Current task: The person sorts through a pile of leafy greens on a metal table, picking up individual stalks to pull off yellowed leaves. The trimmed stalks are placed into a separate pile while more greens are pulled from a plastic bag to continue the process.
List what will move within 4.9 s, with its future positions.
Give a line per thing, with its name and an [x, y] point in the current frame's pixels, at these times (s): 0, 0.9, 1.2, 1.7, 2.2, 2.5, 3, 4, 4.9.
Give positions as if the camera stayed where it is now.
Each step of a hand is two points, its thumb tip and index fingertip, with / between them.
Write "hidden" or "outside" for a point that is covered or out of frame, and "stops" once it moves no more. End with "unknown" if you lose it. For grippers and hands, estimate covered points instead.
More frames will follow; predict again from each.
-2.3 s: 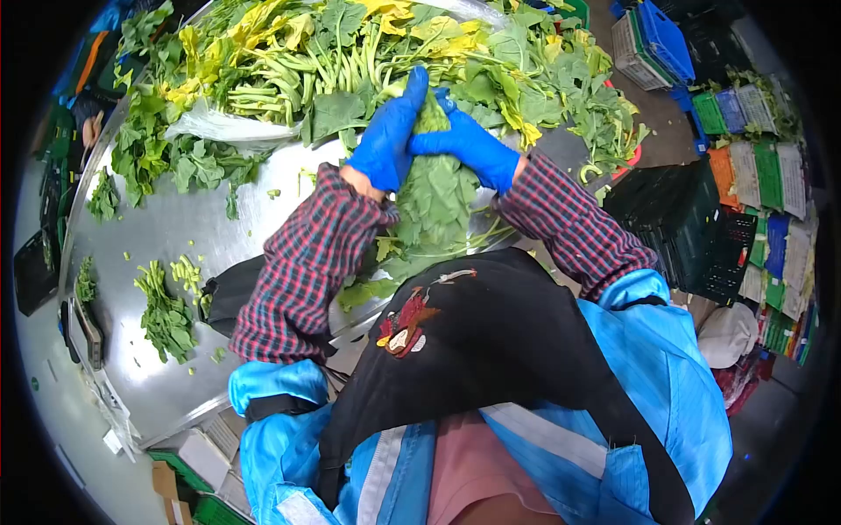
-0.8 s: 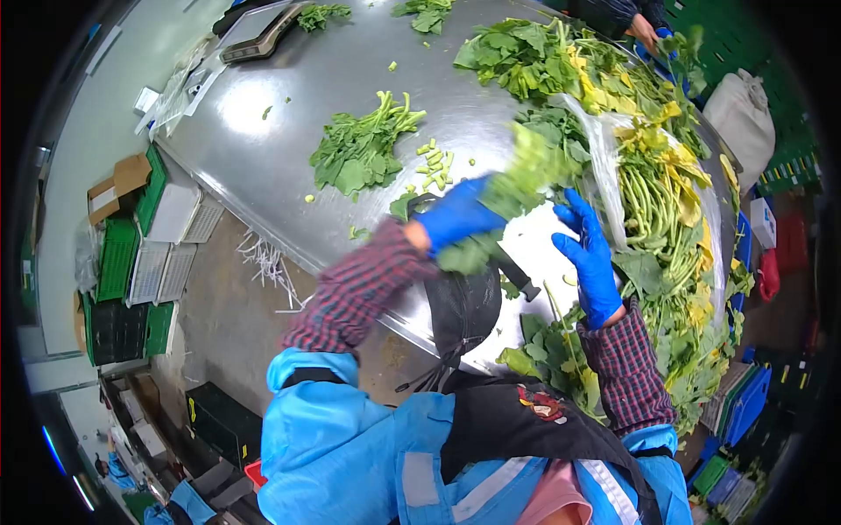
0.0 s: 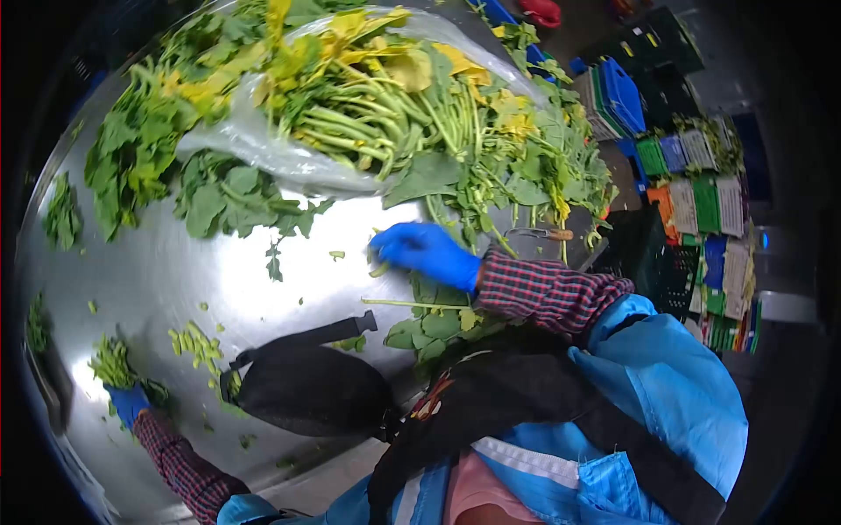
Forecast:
bunch of trimmed greens: [121, 373] [141, 391] stops
handful of loose leafy stalks: [440, 164] [564, 141] [571, 156] [591, 135] hidden hidden hidden hidden hidden
bunch of green and yellow stalks: hidden hidden hidden [482, 98] [447, 80] [536, 103] [560, 138] [571, 139] [571, 139]
small green sprig: hidden hidden hidden hidden hidden hidden hidden [536, 149] [471, 146]
long-stemmed green leaf: hidden hidden hidden hidden hidden hidden hidden [577, 135] [628, 177]
left hand: [132, 380]/[103, 376] [452, 233]/[453, 193] [524, 239]/[530, 208] [505, 226]/[502, 209] [487, 176]/[458, 146] [587, 204]/[593, 166] [554, 230]/[555, 217] [544, 221]/[533, 195] [504, 207]/[493, 196]
right hand: [389, 257]/[378, 248] [597, 145]/[581, 141] [585, 175]/[572, 174] [536, 154]/[526, 143] [437, 136]/[450, 106] [555, 161]/[551, 147] [593, 180]/[579, 174] [555, 203]/[548, 189] [562, 239]/[555, 230]

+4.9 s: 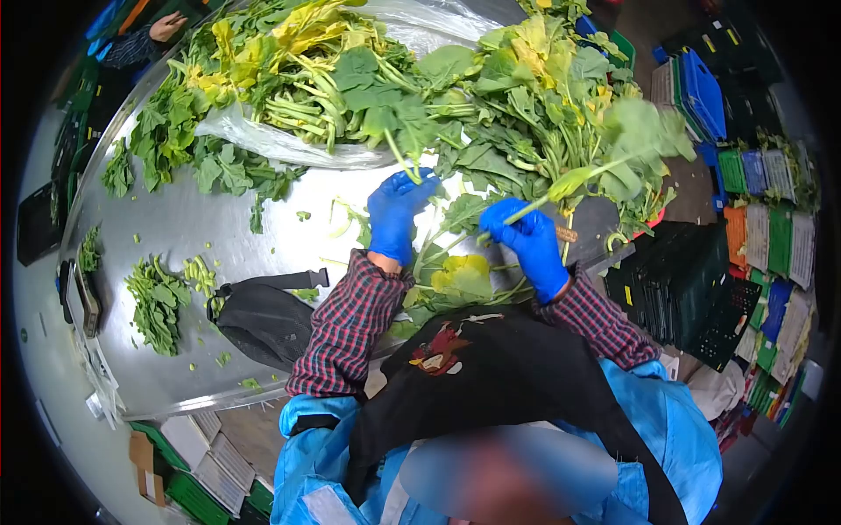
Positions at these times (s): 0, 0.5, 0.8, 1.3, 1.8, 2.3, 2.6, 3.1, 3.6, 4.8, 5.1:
small green sprig: [392, 118] [420, 144] [432, 144] [485, 157] [433, 147] [457, 157] [434, 163] [418, 160] [411, 164] [406, 180] [424, 200]
long-stemmed green leaf: [611, 155] [541, 179] [682, 149] hidden hidden hidden hidden hidden hidden hidden hidden
stalk with yellowed leaves: hidden hidden hidden hidden hidden [530, 92] [448, 125] [470, 117] [457, 120] [487, 145] [503, 145]
left hand: [430, 183]/[425, 171] [454, 202]/[455, 192] [457, 202]/[456, 190] [484, 219]/[488, 208] [456, 208]/[461, 191] [500, 203]/[498, 197] [482, 202]/[483, 198] [471, 201]/[479, 189] [455, 193]/[463, 188] [482, 216]/[481, 196] [478, 224]/[479, 205]
right hand: [491, 227]/[487, 216] [479, 209]/[472, 196] [625, 160]/[619, 151] [479, 197]/[472, 188] [546, 182]/[542, 169] [553, 178]/[566, 169] [503, 204]/[509, 186] [580, 157]/[585, 142] [497, 198]/[492, 189] [516, 213]/[517, 211] [511, 189]/[505, 171]

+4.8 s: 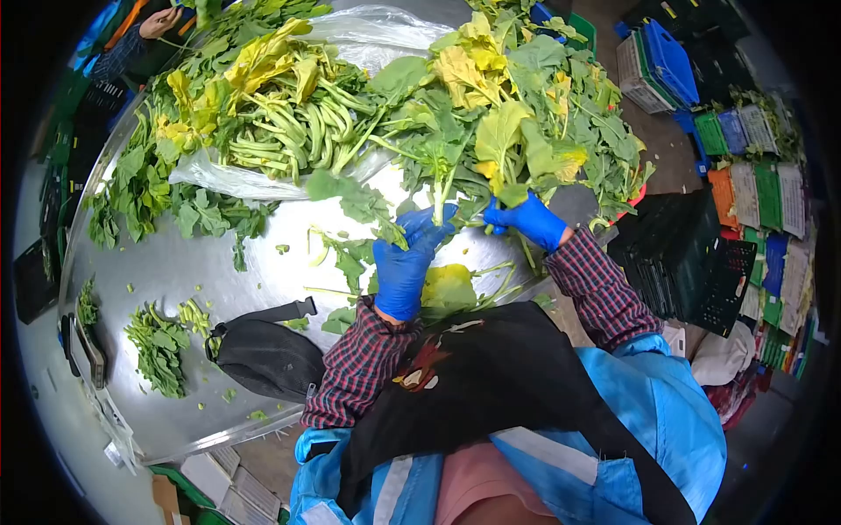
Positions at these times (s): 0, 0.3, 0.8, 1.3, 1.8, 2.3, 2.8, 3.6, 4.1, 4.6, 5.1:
wooden-handled knife: [526, 224] [526, 224] [526, 224] [526, 224] [526, 224] [546, 194] [493, 264] stops
bunch of green and yellow stalks: [480, 92] [480, 92] [480, 92] [480, 92] [528, 82] [551, 87] [551, 87] [598, 91] [601, 90] [593, 116] [610, 102]
small green sprig: [365, 206] [387, 222] [388, 227] [409, 198] [417, 213] [399, 203] [401, 188] [485, 135] [492, 142] [490, 130] [498, 128]
stalk with yellowed leaves: [440, 157] [458, 154] [468, 166] hidden hidden hidden hidden hidden hidden hidden hidden
left hand: [446, 230]/[442, 210] [445, 237]/[442, 218] [439, 233]/[434, 220] [416, 229]/[417, 209] [407, 236]/[415, 215] [412, 232]/[417, 218] [432, 227]/[436, 215] [514, 173]/[518, 169] [524, 184]/[526, 177] [521, 171]/[525, 164] [529, 167]/[530, 162]
right hand: [486, 218]/[487, 215] [470, 198]/[463, 180] [468, 202]/[460, 168] [438, 184]/[423, 147] [557, 110]/[556, 84] [558, 197]/[557, 187] [562, 152]/[554, 141] [634, 150]/[627, 144] [608, 134]/[605, 120] [624, 148]/[618, 127] [603, 121]/[601, 102]

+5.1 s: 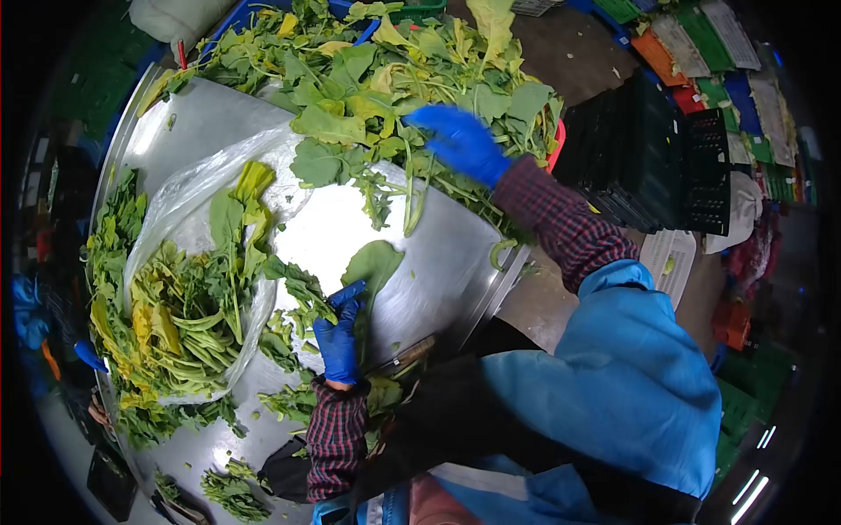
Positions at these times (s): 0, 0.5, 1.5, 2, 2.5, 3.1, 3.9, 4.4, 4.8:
clear plastic bag: [250, 341] [250, 341] [250, 341] [212, 348] [208, 338] [196, 345] [198, 350] [239, 252] [221, 235]
bunch of green and yellow stalks: [434, 105] [447, 103] [422, 120] [422, 120] [422, 120] hidden hidden hidden hidden
small green sprig: [302, 289] [276, 340] [242, 457] hidden hidden [203, 384] [215, 363] [213, 360] [190, 371]
heap of yellowed stalks: [177, 328] [177, 328] [177, 328] [159, 332] [155, 338] [231, 281] [184, 319] [288, 180] [341, 460]
left hand: [356, 303]/[358, 289] [332, 348]/[334, 333] [268, 457]/[262, 445] [214, 388]/[199, 382] [238, 380]/[226, 369] [235, 395]/[217, 379] [238, 386]/[226, 379] [235, 385]/[224, 375] [220, 382]/[214, 376]
right hand: [433, 145]/[415, 123] [498, 151]/[501, 150] [200, 391]/[166, 347] [197, 392]/[150, 352] [156, 327]/[150, 315] [364, 268]/[360, 280] [224, 359]/[222, 325] [363, 200]/[353, 172] [275, 314]/[217, 299]

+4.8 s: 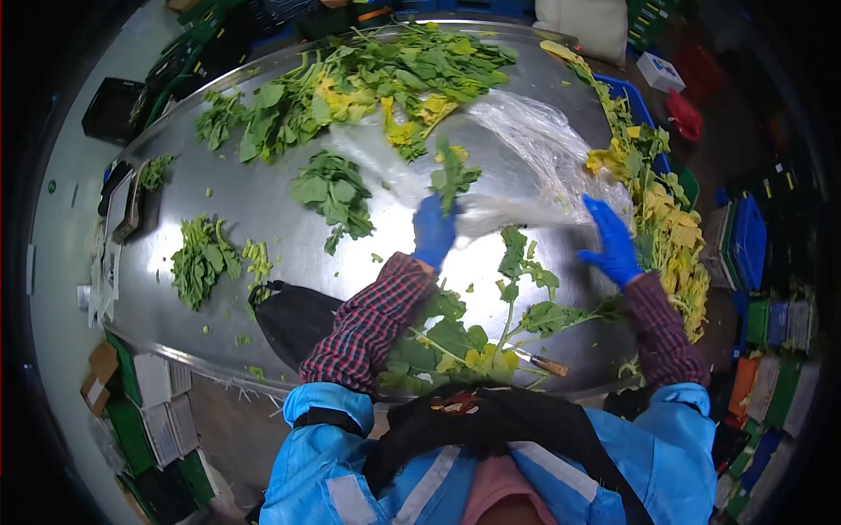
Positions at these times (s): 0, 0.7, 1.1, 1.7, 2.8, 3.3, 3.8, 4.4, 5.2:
clear plastic bag: [506, 164] [639, 131] [592, 189] stops
small green sprig: [452, 175] [348, 204] [383, 229] [443, 252] hidden hidden hidden hidden hidden
bunch of dark green stalks: hidden [473, 277] [473, 277] [545, 265] [414, 224] [475, 227] [454, 221] [481, 228] [395, 255]
leafy green stalk: hidden hidden [503, 252] [503, 252] [503, 252] [503, 252] [503, 252] [503, 252] [481, 234]
long-stemmed green leaf: hidden hidden hidden hidden hidden [550, 235] [629, 246] stops
left hand: [456, 212]/[457, 203] [396, 233]/[409, 210] [415, 262]/[427, 247] [471, 294]/[481, 284] [442, 255]/[455, 244] [494, 302]/[493, 285] [479, 293]/[477, 276] [492, 297]/[496, 278] [433, 284]/[433, 272]

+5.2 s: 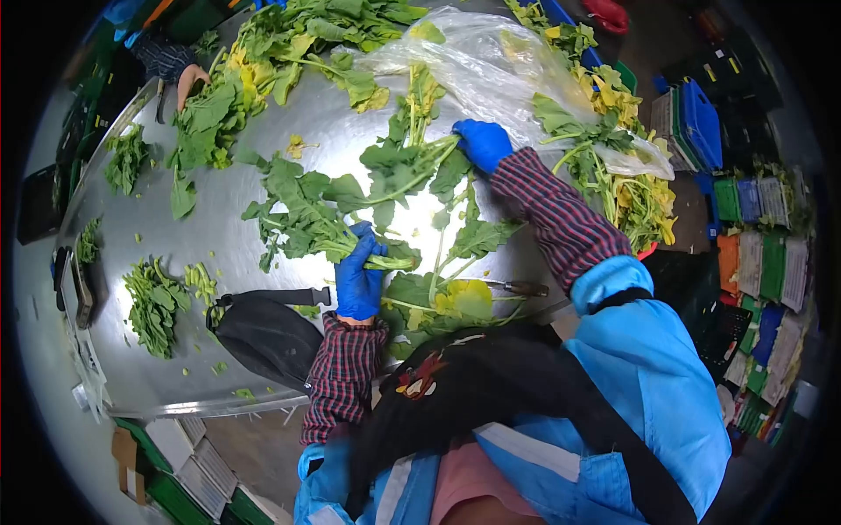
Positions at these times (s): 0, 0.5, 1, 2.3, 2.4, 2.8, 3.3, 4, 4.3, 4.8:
wooden-handled knife: [513, 286] [513, 286] [513, 286] [513, 286] [513, 286] [513, 286] [513, 286] [544, 244] [486, 250] [483, 245]
bunch of dark green stalks: [322, 223] [364, 179] [369, 183] [383, 169] [404, 177] [466, 326] [467, 325] [455, 306] [463, 311] [464, 305]
leafy green stalk: [407, 171] [354, 138] hidden hidden hidden hidden hidden hidden hidden hidden
left hand: [368, 240]/[363, 228] [425, 227]/[410, 206] [424, 238]/[417, 220] [420, 234]/[415, 215] [429, 251]/[425, 227] [470, 313]/[472, 296] [460, 267]/[476, 261] [470, 257]/[483, 255] [481, 260]/[487, 263] [482, 273]/[478, 259]
right hand: [463, 144]/[457, 131] [435, 235]/[437, 225] [515, 195]/[517, 176] [558, 207]/[541, 212] [550, 209]/[545, 210] [485, 296]/[460, 264] [469, 316]/[470, 273] [557, 288]/[551, 277] [520, 285]/[511, 263] [511, 277]/[506, 263]

